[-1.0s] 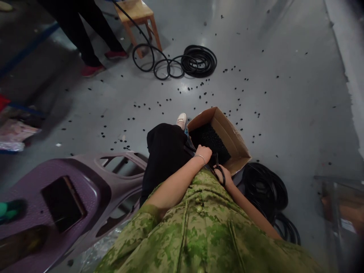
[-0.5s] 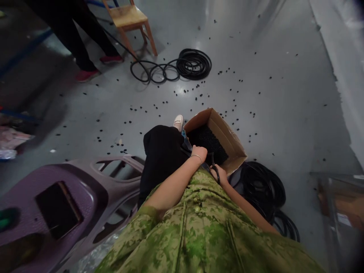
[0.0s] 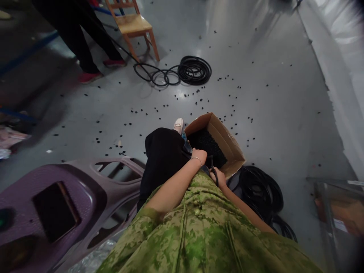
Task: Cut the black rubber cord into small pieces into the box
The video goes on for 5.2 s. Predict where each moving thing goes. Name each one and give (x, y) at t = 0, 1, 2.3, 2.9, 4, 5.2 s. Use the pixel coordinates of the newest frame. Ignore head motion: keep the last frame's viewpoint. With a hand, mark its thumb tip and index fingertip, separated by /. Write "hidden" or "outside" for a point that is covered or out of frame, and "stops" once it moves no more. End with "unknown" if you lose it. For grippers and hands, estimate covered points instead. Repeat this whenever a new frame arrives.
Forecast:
left hand: (204, 159)/(204, 159) (206, 162)/(205, 162) (206, 162)/(205, 162) (212, 162)/(208, 156) (214, 169)/(211, 169) (211, 159)/(210, 158)
right hand: (210, 172)/(209, 171) (212, 172)/(210, 170) (211, 174)/(210, 172) (209, 172)/(210, 170) (210, 175)/(211, 172) (215, 180)/(211, 166)

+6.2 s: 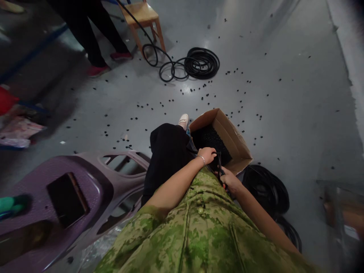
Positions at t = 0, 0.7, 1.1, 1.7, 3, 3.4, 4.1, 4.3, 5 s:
right hand: (220, 180)/(211, 167) (220, 181)/(211, 167) (217, 173)/(214, 166) (215, 171)/(214, 166) (219, 180)/(211, 167) stops

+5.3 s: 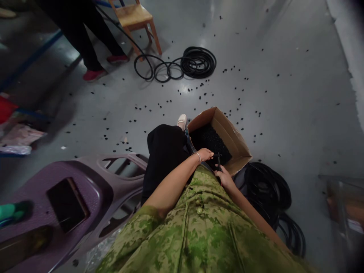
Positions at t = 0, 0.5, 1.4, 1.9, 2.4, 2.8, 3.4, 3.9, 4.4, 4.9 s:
left hand: (214, 154)/(213, 159) (214, 152)/(213, 154) (214, 152)/(213, 153) (214, 152)/(213, 153) (213, 152)/(213, 153) (213, 154)/(213, 154) (213, 154)/(213, 154) (213, 154)/(215, 153) stops

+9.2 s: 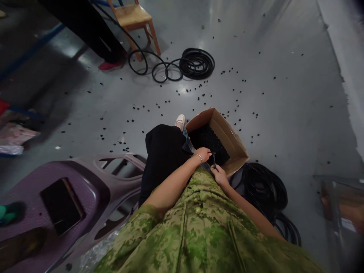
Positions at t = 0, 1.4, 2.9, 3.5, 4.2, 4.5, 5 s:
right hand: (212, 168)/(211, 169) (214, 179)/(209, 166) (214, 180)/(209, 165) (214, 179)/(210, 165) (214, 173)/(211, 168) (215, 176)/(212, 167) (214, 179)/(210, 166)

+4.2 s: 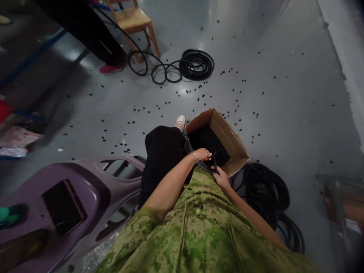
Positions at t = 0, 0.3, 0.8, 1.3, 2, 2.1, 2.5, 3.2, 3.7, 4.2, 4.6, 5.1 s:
black rubber cord: (191, 150) (192, 151) (191, 150) (193, 145) (195, 143) (194, 143) (193, 144) (195, 143) (196, 143) (194, 146) (193, 152) (193, 152)

